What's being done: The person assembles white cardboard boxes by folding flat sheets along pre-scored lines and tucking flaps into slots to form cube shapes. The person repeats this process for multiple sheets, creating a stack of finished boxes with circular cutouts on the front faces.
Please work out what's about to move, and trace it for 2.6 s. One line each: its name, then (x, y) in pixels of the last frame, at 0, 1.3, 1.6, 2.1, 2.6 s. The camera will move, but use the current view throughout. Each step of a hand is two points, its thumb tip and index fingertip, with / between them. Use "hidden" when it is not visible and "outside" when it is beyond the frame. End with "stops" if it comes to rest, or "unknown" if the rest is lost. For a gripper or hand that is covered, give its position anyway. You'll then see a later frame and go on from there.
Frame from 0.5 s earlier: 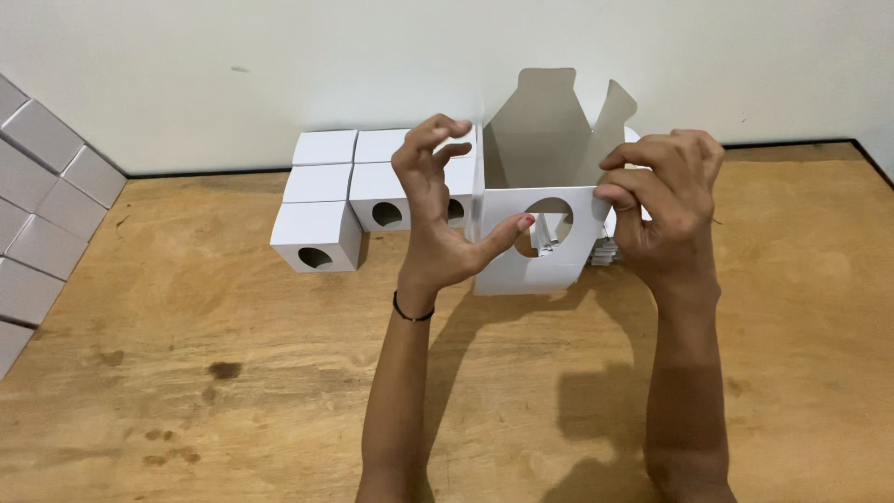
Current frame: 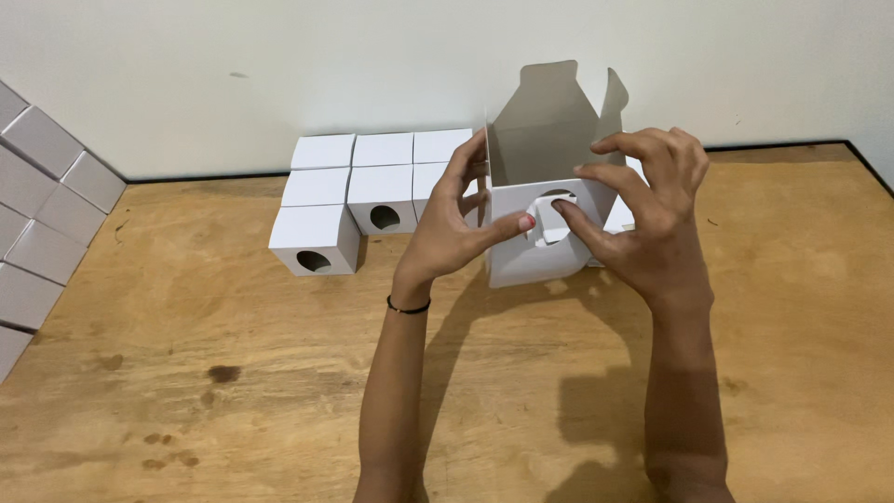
partly folded white cardboard box: (552, 184) (569, 183) (585, 195) (579, 191) (586, 198)
left hand: (530, 218)/(495, 129) (552, 235)/(543, 165) (591, 250)/(582, 191) (577, 245)/(565, 186) (591, 257)/(576, 188)
right hand: (555, 194)/(579, 174) (619, 166)/(619, 159) (617, 179)/(644, 136) (644, 176)/(646, 204) (650, 148)/(645, 173)

